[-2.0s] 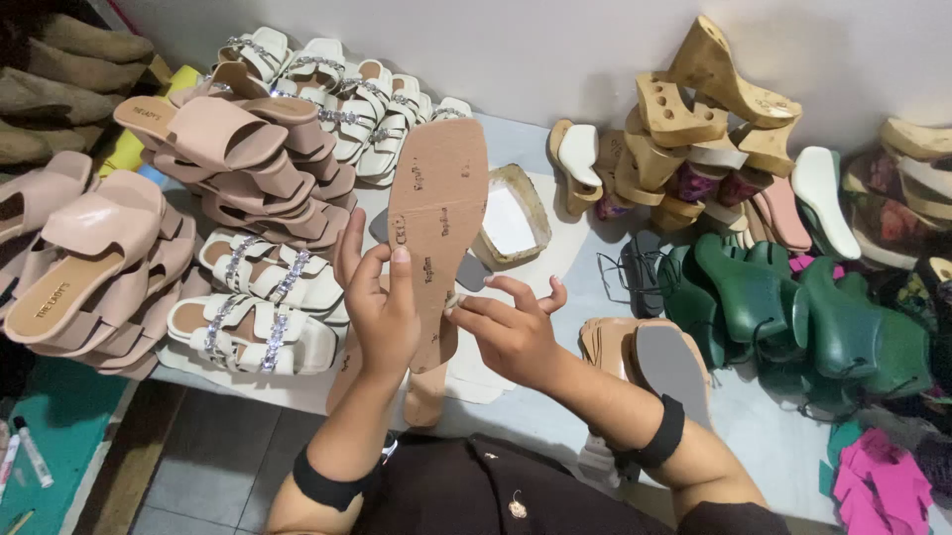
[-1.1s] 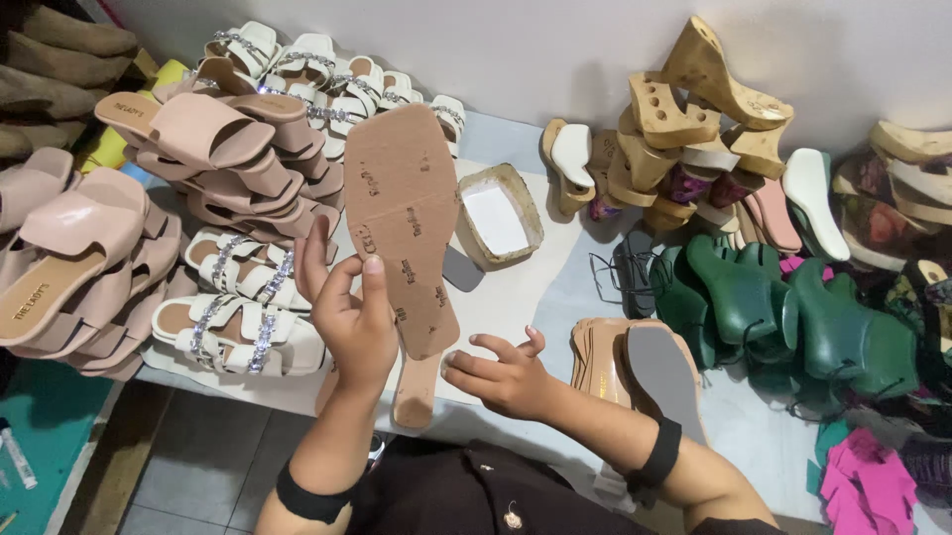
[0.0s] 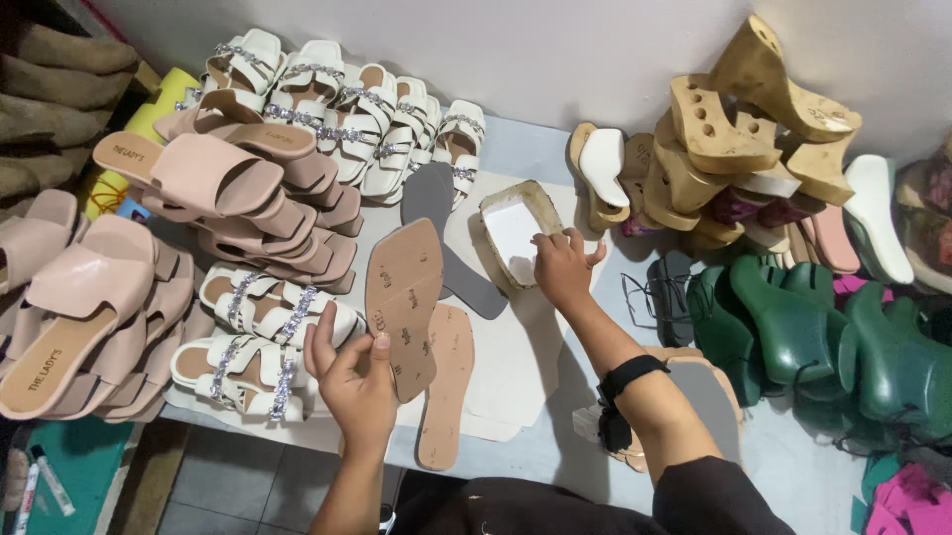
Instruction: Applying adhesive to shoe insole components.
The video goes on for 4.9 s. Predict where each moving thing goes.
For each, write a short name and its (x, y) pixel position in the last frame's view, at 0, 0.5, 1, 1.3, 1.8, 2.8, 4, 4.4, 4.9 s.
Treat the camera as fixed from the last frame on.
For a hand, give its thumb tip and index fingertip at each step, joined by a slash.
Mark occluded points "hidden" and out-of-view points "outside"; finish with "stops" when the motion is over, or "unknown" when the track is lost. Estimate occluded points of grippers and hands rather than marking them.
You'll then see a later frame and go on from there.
tan insole with gray backing: (405, 305) (398, 296) (412, 281) (426, 273) (478, 378) (461, 379) (476, 380) (483, 383) (492, 386)
small round glue sponge: (537, 242) (527, 270) (506, 262) (488, 315) (524, 343) (535, 371) (509, 348) (521, 343) (530, 341)
left hand: (389, 340)/(387, 348) (380, 330)/(380, 338) (385, 318)/(390, 319) (401, 318)/(413, 320) (452, 388)/(419, 349) (464, 388)/(446, 388) (482, 393)/(465, 392) (483, 401)/(464, 394) (488, 404)/(468, 396)
right hand: (543, 250)/(536, 242) (547, 266)/(537, 262) (524, 276)/(501, 269) (471, 380)/(478, 326) (511, 374)/(513, 346) (545, 377)/(530, 383) (519, 367)/(503, 352) (551, 350)/(517, 344) (556, 350)/(532, 348)

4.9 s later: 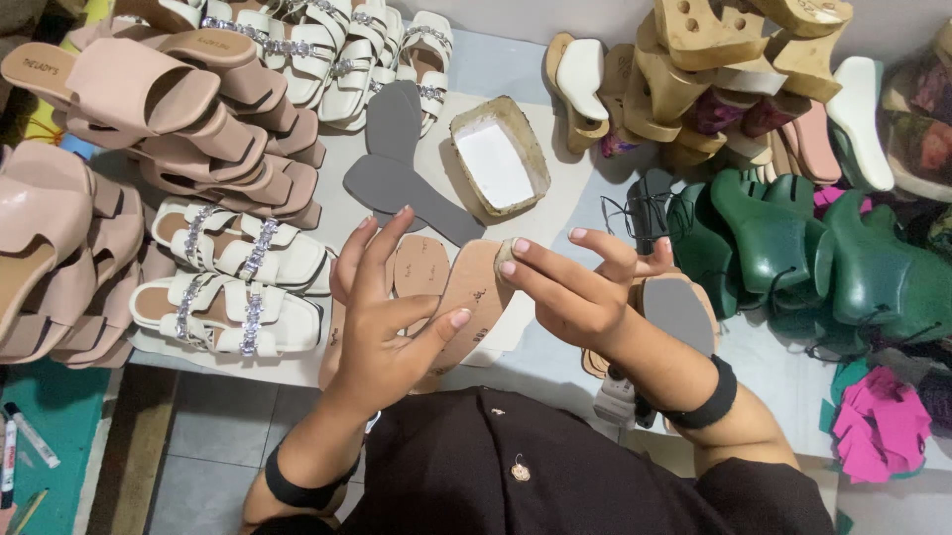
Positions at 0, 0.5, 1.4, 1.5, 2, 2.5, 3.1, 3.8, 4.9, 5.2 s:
tan insole with gray backing: (469, 302) (448, 284) (466, 265) (463, 273) (456, 307) (448, 295) (453, 264) (449, 260) (444, 303) (462, 315)
small round glue sponge: (507, 254) (509, 255) (495, 265) (494, 266) (487, 271) (478, 261) (519, 172) (505, 191) (450, 286) (456, 288)
left hand: (465, 320)/(445, 314) (437, 309)/(427, 302) (462, 278)/(454, 262) (448, 284)/(437, 260) (461, 337)/(442, 309) (452, 316)/(435, 304) (420, 287)/(411, 283) (417, 280)/(410, 275) (455, 314)/(448, 309) (452, 317)/(436, 327)
right hand: (534, 262)/(509, 260) (534, 253)/(510, 253) (487, 291)/(492, 272) (495, 290)/(498, 270) (504, 306)/(491, 287) (491, 292)/(482, 275) (537, 181)/(516, 155) (514, 192)/(511, 195) (462, 306)/(446, 303) (462, 304)/(456, 298)

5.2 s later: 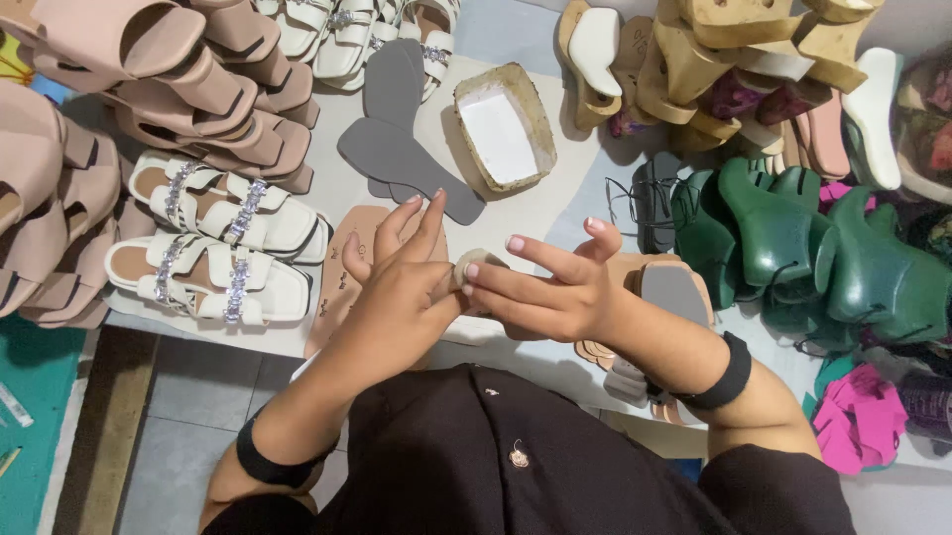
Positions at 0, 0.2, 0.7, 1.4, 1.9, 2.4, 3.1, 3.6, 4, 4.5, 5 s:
tan insole with gray backing: (473, 297) (473, 299) (458, 279) (464, 278) (450, 282) (432, 263) (450, 252) (468, 294) (466, 293) (464, 303) (449, 289)
small round glue sponge: (473, 269) (471, 270) (496, 262) (517, 259) (533, 249) (577, 216) hidden hidden (541, 231) (447, 275) (467, 255)
left hand: (462, 299)/(444, 308) (461, 299)/(449, 307) (443, 282)/(432, 268) (414, 280)/(419, 260) (399, 288)/(403, 264) (347, 260)/(351, 248) (349, 275)/(320, 233) (440, 319)/(428, 302) (437, 303)/(423, 297) (446, 293)/(445, 277) (444, 285)/(436, 269)
right hand: (477, 286)/(472, 279) (472, 291)/(474, 282) (495, 278)/(496, 275) (532, 276)/(522, 274) (540, 261)/(524, 262) (595, 227)/(573, 218) (548, 257)/(543, 237) (498, 291)/(494, 272) (549, 248)/(531, 238) (476, 285)/(450, 284) (505, 258)/(476, 255)

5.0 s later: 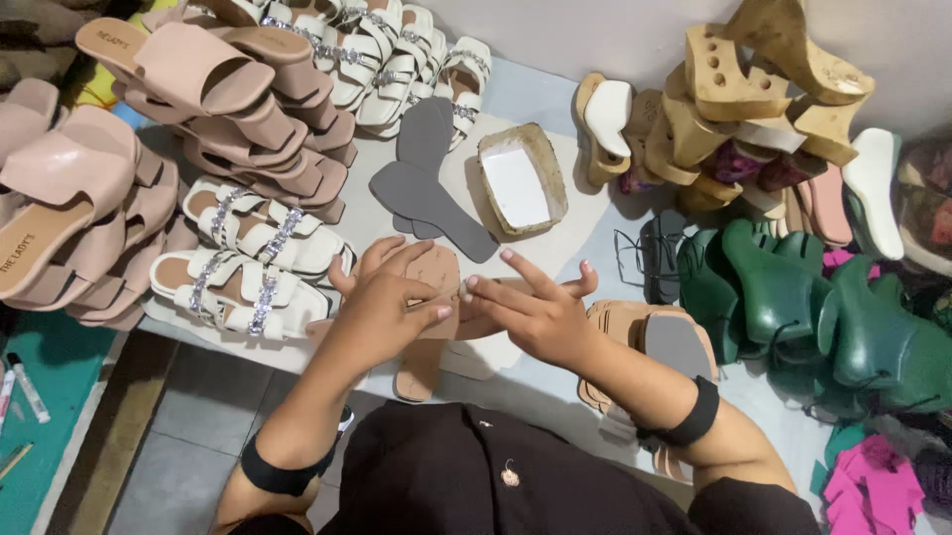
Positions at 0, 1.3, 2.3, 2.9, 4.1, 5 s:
tan insole with gray backing: (451, 321) (451, 333) (324, 405) (317, 403) (351, 293) (355, 333)
small round glue sponge: (469, 290) (527, 326) (479, 318) stops
left hand: (447, 316)/(440, 302) (419, 348)/(413, 342) (339, 392)/(334, 391) (368, 383)/(365, 378) (383, 354)/(350, 341) (365, 418)/(347, 369)
right hand: (503, 295)/(477, 291) (550, 340)/(523, 334) (414, 376)/(422, 342) (387, 379)/(358, 346) (452, 285)/(417, 236) (686, 497)/(747, 469)

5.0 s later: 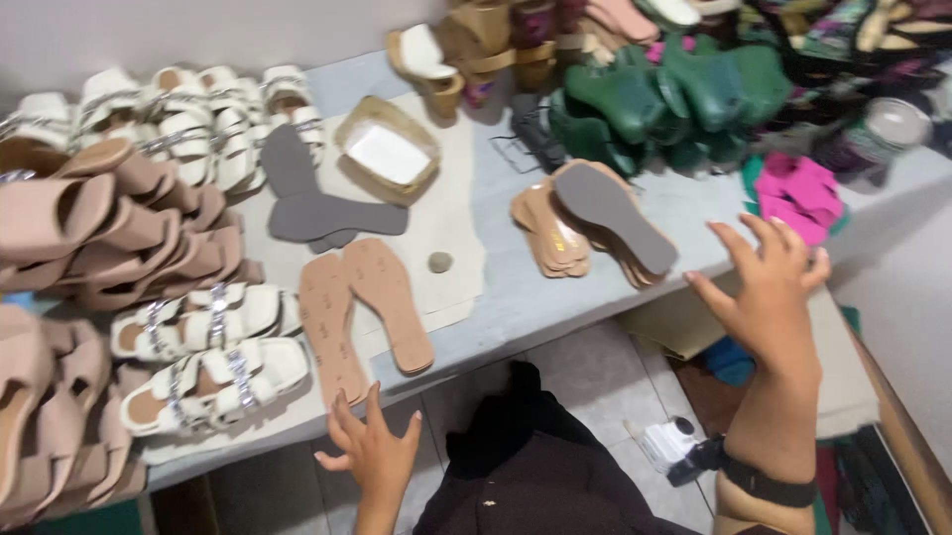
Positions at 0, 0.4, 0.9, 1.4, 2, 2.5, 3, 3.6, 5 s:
tan insole with gray backing: (614, 215) (614, 215) (600, 220) (635, 207) (508, 286) (343, 365) (335, 309) (325, 241) (308, 258)
small round glue sponge: (440, 262) (440, 262) (440, 262) (440, 262) (440, 262) (440, 262) (464, 264) (458, 158) (430, 153)
left hand: (418, 418)/(377, 389) (465, 357)/(437, 322) (554, 316)/(532, 295) (569, 314)/(546, 294) (522, 324)/(516, 312) (349, 404)/(335, 391) (334, 350)/(328, 339) (332, 291)/(325, 282) (314, 297)/(309, 291)
right hand: (688, 281)/(712, 226) (741, 289)/(780, 240) (623, 286)/(629, 226) (662, 249)/(660, 219) (584, 300)/(560, 296) (505, 297)/(489, 274) (485, 280)/(480, 259) (475, 182)/(481, 174) (448, 171)/(446, 165)

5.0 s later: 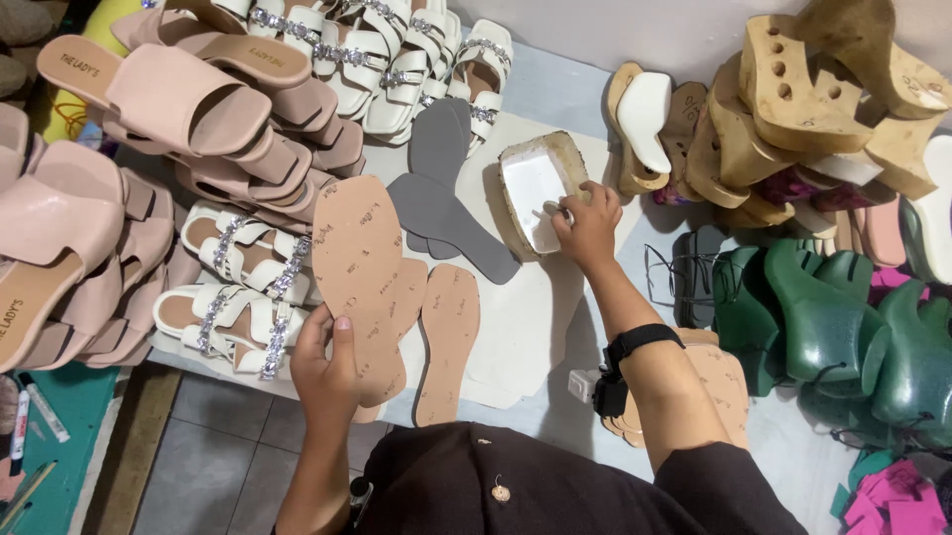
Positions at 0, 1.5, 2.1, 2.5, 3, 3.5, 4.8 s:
tan insole with gray backing: (360, 282) (491, 344) (479, 392) (480, 402) (477, 403) (450, 383) (402, 357)
small round glue sponge: (553, 208) (552, 423) (538, 526) outside (503, 455) (558, 400) (539, 329)
left hand: (344, 319)/(344, 299) (446, 369)/(439, 351) (466, 396)/(451, 388) (471, 411)/(449, 400) (465, 407)/(448, 401) (420, 398)/(404, 400) (380, 363)/(366, 370)
right hand: (556, 217)/(560, 209) (553, 350)/(542, 331) (561, 398)/(572, 395) (536, 427)/(509, 414) (526, 388)/(511, 376) (560, 353)/(540, 353) (555, 314)/(528, 307)

